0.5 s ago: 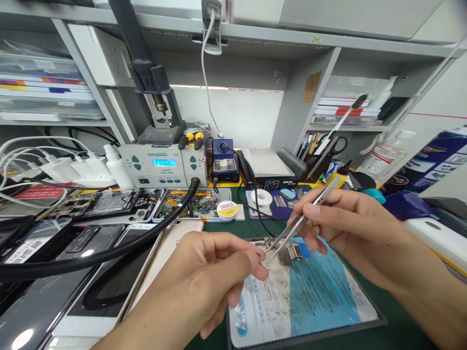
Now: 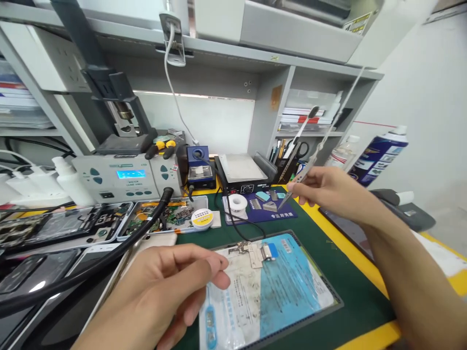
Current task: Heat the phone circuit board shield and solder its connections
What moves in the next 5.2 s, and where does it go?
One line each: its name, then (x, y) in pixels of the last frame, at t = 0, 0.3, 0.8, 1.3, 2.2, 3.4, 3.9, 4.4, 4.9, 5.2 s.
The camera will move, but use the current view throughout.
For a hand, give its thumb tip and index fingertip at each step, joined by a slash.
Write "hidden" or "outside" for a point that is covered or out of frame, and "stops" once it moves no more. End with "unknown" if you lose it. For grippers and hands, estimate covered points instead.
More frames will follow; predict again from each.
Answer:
metal tweezers with perforated handle: (299, 180) (287, 199) (306, 187) (289, 245) (284, 249) (286, 251) (287, 251) (283, 251) (285, 251) (287, 250)
left hand: (231, 252)/(227, 283) (223, 250)/(216, 259) (221, 250)/(227, 268) (224, 247)/(232, 278) (222, 248)/(232, 278) (224, 251)/(227, 279) (225, 255)/(229, 279) (224, 251)/(227, 277) stops
right hand: (282, 189)/(296, 196) (275, 205)/(292, 208) (272, 199)/(276, 200) (245, 255)/(247, 248) (241, 253)/(241, 257) (241, 254)/(241, 258) (240, 254)/(240, 257) (240, 252)/(242, 255) stops

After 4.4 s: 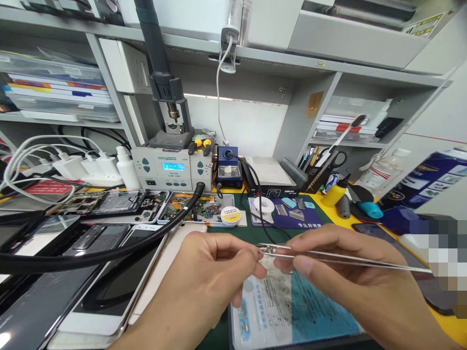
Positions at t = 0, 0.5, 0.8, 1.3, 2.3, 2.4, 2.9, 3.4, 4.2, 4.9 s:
left hand: (264, 249)/(263, 275) (262, 248)/(268, 274) (264, 247)/(263, 276) (258, 246)/(268, 276) (263, 254)/(269, 275) (263, 254)/(269, 274) (267, 257)/(268, 275) (266, 258)/(269, 276) (273, 255)/(268, 275) (272, 257)/(268, 278)

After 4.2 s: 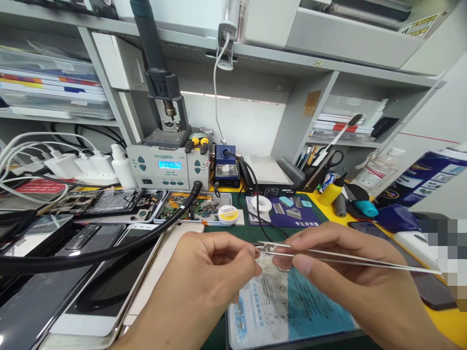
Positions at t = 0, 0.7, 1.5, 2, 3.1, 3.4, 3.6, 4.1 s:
metal tweezers with perforated handle: (339, 257) (337, 258) (346, 245) (337, 238) (312, 240) (318, 239) (320, 240) (319, 250)
tiny circuit board component: (258, 251) (258, 251) (259, 250) (259, 249) (274, 261) (278, 265) (279, 263) (275, 265)
left hand: (270, 254)/(265, 273) (269, 256)/(265, 276) (252, 241)/(261, 262) (260, 241)/(263, 266) (252, 277)/(279, 265) (262, 273)/(280, 258) (281, 265)/(274, 270) (283, 257)/(275, 290)
right hand: (288, 255)/(290, 255) (288, 254)/(289, 255) (291, 244)/(289, 237) (300, 234)/(296, 245) (284, 271)/(303, 274) (281, 273)/(298, 272) (275, 259)/(289, 269) (273, 267)/(288, 276)

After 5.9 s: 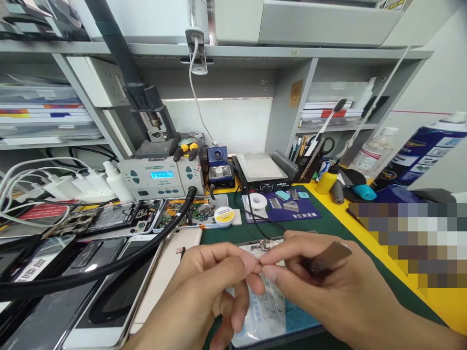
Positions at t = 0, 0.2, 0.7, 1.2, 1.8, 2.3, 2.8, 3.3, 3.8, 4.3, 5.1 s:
metal tweezers with perforated handle: (317, 264) (320, 265) (325, 273) (349, 208) (354, 206) (355, 201) (332, 190) (325, 193) (309, 199) (304, 200) (303, 200)
tiny circuit board component: (260, 266) (260, 266) (261, 269) (250, 249) (254, 255) hidden hidden hidden hidden hidden hidden
left hand: (264, 252)/(262, 280) (264, 251)/(261, 278) (269, 250)/(260, 280) (252, 238)/(249, 267) (262, 256)/(257, 267) (242, 230)/(230, 253) (242, 231)/(231, 249) (245, 230)/(238, 248) (245, 232)/(239, 243) (244, 235)/(240, 244) (254, 236)/(240, 256)
right hand: (269, 264)/(256, 274) (272, 265)/(254, 274) (268, 268)/(252, 277) (305, 211)/(294, 223) (316, 202)/(302, 222) (314, 195)/(302, 216) (297, 187)/(293, 205) (292, 190)/(289, 209) (280, 197)/(281, 217) (276, 200)/(279, 218) (276, 198)/(277, 217)

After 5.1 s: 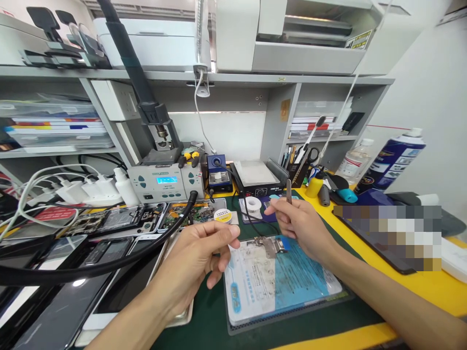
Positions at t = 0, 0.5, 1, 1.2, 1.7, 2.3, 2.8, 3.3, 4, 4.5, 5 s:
metal tweezers with perforated handle: (289, 199) (289, 200) (288, 200) (288, 200) (289, 203) (292, 206) (287, 197) (302, 194) (291, 217) (292, 227) (293, 231)
left hand: (248, 226)/(237, 245) (245, 226)/(232, 243) (234, 220)/(236, 234) (237, 226)/(239, 235) (241, 226)/(235, 239) (232, 218)/(225, 231) (230, 216)/(224, 228) (227, 216)/(227, 226) (234, 222)/(240, 229) (236, 224)/(239, 232) (237, 225)/(240, 232)
right hand: (267, 198)/(268, 215) (268, 199)/(269, 215) (265, 199)/(269, 216) (265, 198)/(269, 216) (270, 196)/(267, 216) (275, 192)/(274, 218) (271, 200)/(281, 220) (280, 191)/(288, 215) (266, 224)/(259, 220) (263, 232)/(258, 228) (264, 235)/(259, 233)

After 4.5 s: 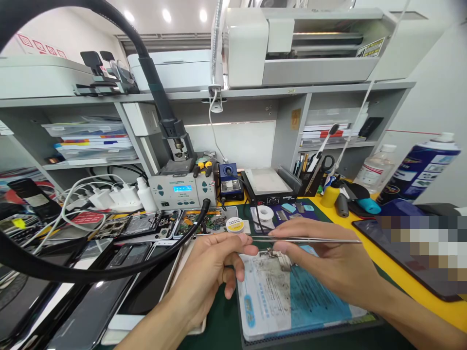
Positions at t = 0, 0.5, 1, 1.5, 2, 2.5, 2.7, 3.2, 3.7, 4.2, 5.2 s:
metal tweezers with perforated handle: (306, 240) (308, 244) (309, 244) (310, 244) (309, 245) (309, 247) (310, 247) (311, 247) (311, 248) (317, 242) (327, 217)
left hand: (249, 235)/(252, 242) (250, 235)/(253, 243) (250, 236)/(253, 243) (248, 236)/(252, 243) (254, 238)/(249, 246) (252, 238)/(248, 246) (253, 238)/(248, 248) (248, 238)/(247, 244) (253, 238)/(248, 247) (248, 234)/(240, 243) (239, 204)/(231, 206)
right hand: (277, 244)/(271, 240) (278, 247)/(272, 245) (278, 247)/(273, 246) (280, 245)/(273, 245) (279, 247)/(272, 247) (280, 248)/(275, 250) (280, 249)/(275, 251) (281, 249)/(276, 251) (280, 250)/(275, 251) (285, 245)/(279, 242) (302, 216)/(289, 213)

